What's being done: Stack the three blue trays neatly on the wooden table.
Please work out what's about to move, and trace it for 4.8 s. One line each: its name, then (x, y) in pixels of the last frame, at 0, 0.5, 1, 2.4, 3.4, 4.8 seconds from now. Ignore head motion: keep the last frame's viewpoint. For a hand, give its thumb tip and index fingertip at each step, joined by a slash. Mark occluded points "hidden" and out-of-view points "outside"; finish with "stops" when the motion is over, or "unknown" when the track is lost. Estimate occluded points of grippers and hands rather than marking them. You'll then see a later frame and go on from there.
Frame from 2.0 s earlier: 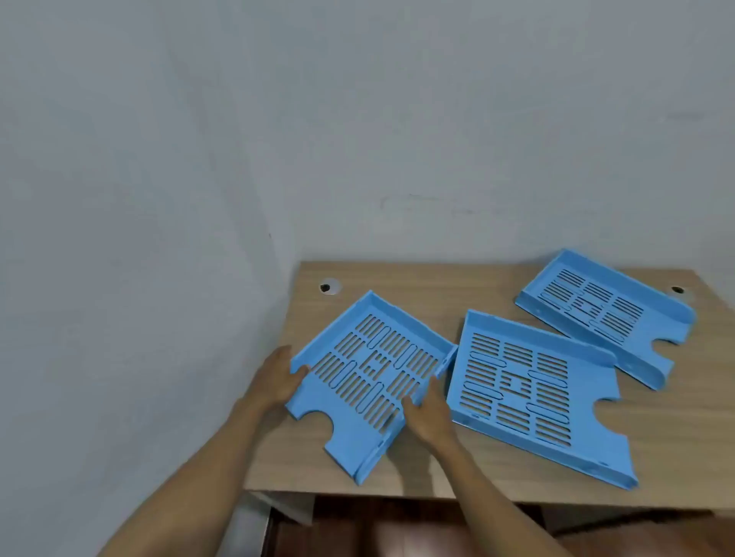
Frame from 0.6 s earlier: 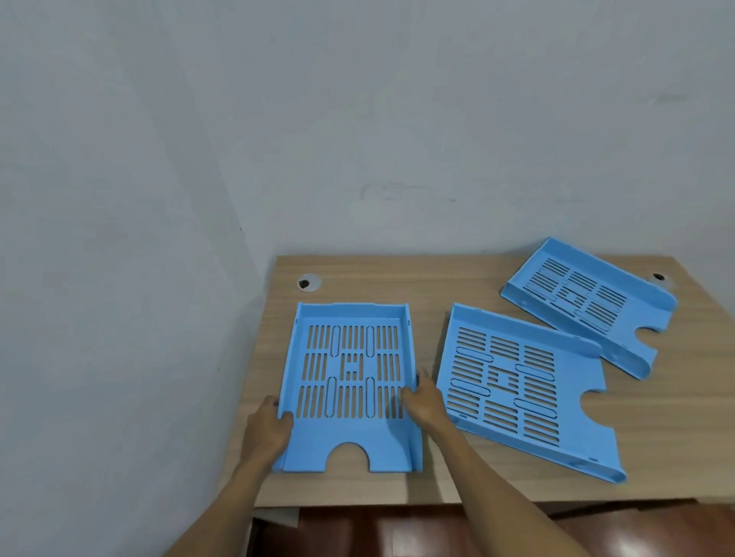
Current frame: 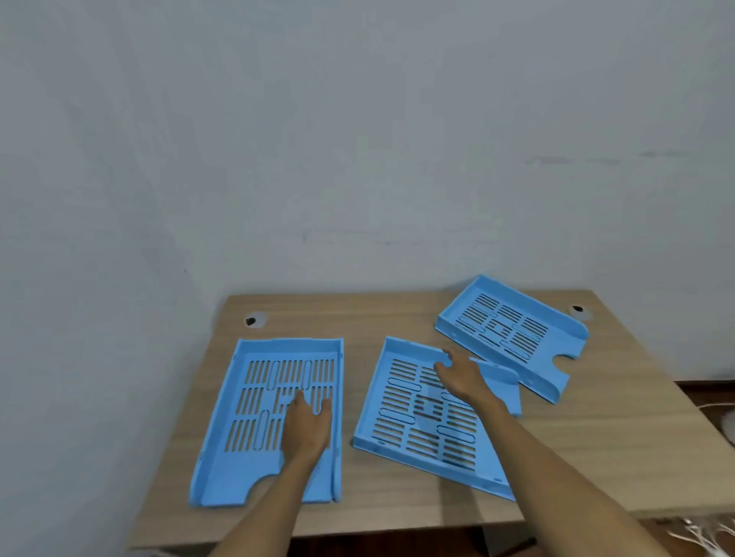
blue slotted plastic tray: (279, 410) (279, 410) (279, 410) (279, 410) (379, 386) (375, 386)
blue slotted plastic tray: (439, 413) (445, 408) (448, 416) (281, 398) (379, 371) (375, 374)
left hand: (325, 398)/(299, 390) (437, 433)/(393, 440) (444, 467)/(402, 451) (213, 411)/(216, 386) (324, 381)/(323, 371) (332, 346)/(328, 338)
right hand: (436, 362)/(443, 346) (484, 364)/(483, 351) (501, 381)/(492, 378) (340, 412)/(340, 382) (439, 384)/(428, 368) (449, 356)/(465, 351)

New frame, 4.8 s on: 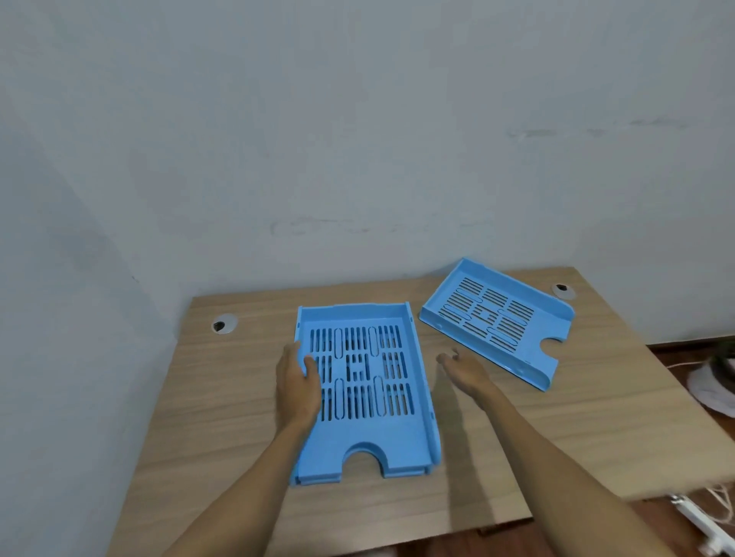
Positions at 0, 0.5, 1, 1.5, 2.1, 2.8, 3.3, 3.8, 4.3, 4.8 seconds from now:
blue slotted plastic tray: (495, 319) (491, 321) (480, 327) (482, 334) (471, 315) (361, 366) (360, 363) (359, 360) (359, 362) (361, 370)
left hand: (309, 356)/(304, 345) (463, 315)/(456, 314) (508, 334)/(487, 329) (496, 345)/(488, 331) (439, 330)/(428, 310) (289, 382)/(303, 376) (295, 370)/(304, 360) (295, 358)/(306, 363) (295, 384)/(328, 405) (293, 397)/(333, 413)
right hand: (439, 356)/(453, 347) (543, 297)/(540, 290) (558, 287)/(555, 282) (555, 301)/(555, 305) (556, 288)/(538, 280) (423, 350)/(430, 333) (420, 354)/(430, 332) (425, 351)/(425, 341) (425, 370)/(401, 385) (428, 384)/(411, 395)

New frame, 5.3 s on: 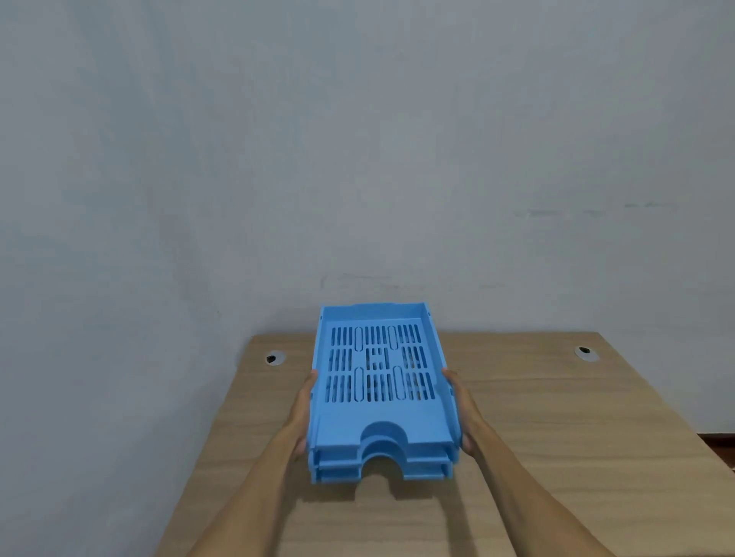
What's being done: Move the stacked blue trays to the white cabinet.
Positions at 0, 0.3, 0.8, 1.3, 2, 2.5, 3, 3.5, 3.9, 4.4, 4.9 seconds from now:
blue slotted plastic tray: (379, 396) (383, 367) (373, 421) outside hidden hidden hidden hidden hidden hidden hidden
blue slotted plastic tray: (379, 384) (383, 354) (374, 409) outside hidden hidden hidden hidden hidden hidden hidden
blue slotted plastic tray: (378, 369) (385, 341) (381, 397) outside hidden hidden hidden hidden hidden hidden hidden
left hand: (321, 371)/(350, 395) (321, 353)/(356, 371) (327, 440)/(368, 449) outside unknown
right hand: (441, 372)/(419, 392) (451, 338)/(430, 357) (459, 376)/(429, 400) outside unknown

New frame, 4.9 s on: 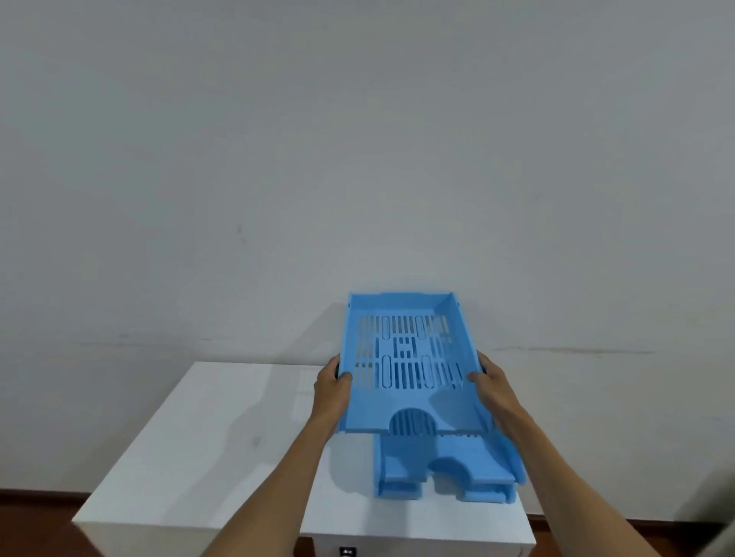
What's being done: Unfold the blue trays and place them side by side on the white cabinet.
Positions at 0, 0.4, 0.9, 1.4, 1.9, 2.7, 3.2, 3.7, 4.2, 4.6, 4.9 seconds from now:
blue slotted plastic tray: (439, 403) (439, 403) (439, 403) (439, 403) (439, 403) (439, 403) (434, 400) (416, 387) (318, 378) (296, 401) (305, 401)
blue slotted plastic tray: (405, 357) (272, 373) (204, 429) (206, 412) stops
left hand: (345, 378)/(358, 360) (192, 392)/(203, 373) (119, 454)/(133, 430) (127, 429)/(139, 411) (184, 394)/(190, 380) (372, 421)/(362, 409) (382, 436)/(381, 415) (360, 417)/(361, 396) (250, 397)/(254, 386) (222, 422)/(226, 412) (230, 427)/(231, 414)
right hand: (471, 378)/(460, 351) (321, 396)/(322, 369) (242, 454)/(256, 423) (233, 428)/(256, 407) (272, 384)/(284, 371) (501, 420)/(507, 399) (507, 443)/(503, 423) (488, 434)/(485, 411) (376, 403)/(376, 400) (351, 433)/(356, 424) (357, 443)/(364, 430)

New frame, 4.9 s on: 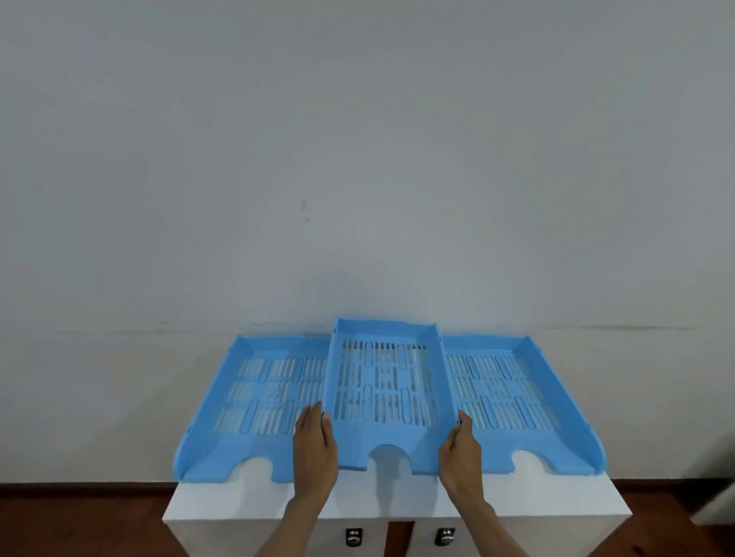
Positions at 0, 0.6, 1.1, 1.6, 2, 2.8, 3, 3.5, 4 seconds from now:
blue slotted plastic tray: (502, 396) (502, 396) (505, 398) (502, 399) (497, 392) (495, 383) stops
blue slotted plastic tray: (387, 387) (390, 404) (391, 406) (390, 405) (390, 392) (388, 384) stops
blue slotted plastic tray: (265, 400) (265, 400) (273, 400) (273, 400) (280, 385) stops
left hand: (325, 418)/(318, 404) (333, 437)/(320, 418) (342, 432)/(321, 409) (348, 442)/(327, 405) (347, 424)/(329, 390) (346, 416)/(331, 380) (339, 416)/(328, 381) (338, 413)/(324, 382) (334, 423)/(326, 387)
right hand: (458, 428)/(458, 414) (458, 436)/(460, 421) (451, 435)/(463, 405) (443, 445)/(459, 408) (437, 445)/(441, 410) (442, 422)/(454, 386) (444, 418)/(453, 384) (440, 413)/(452, 382) (446, 422)/(450, 388)

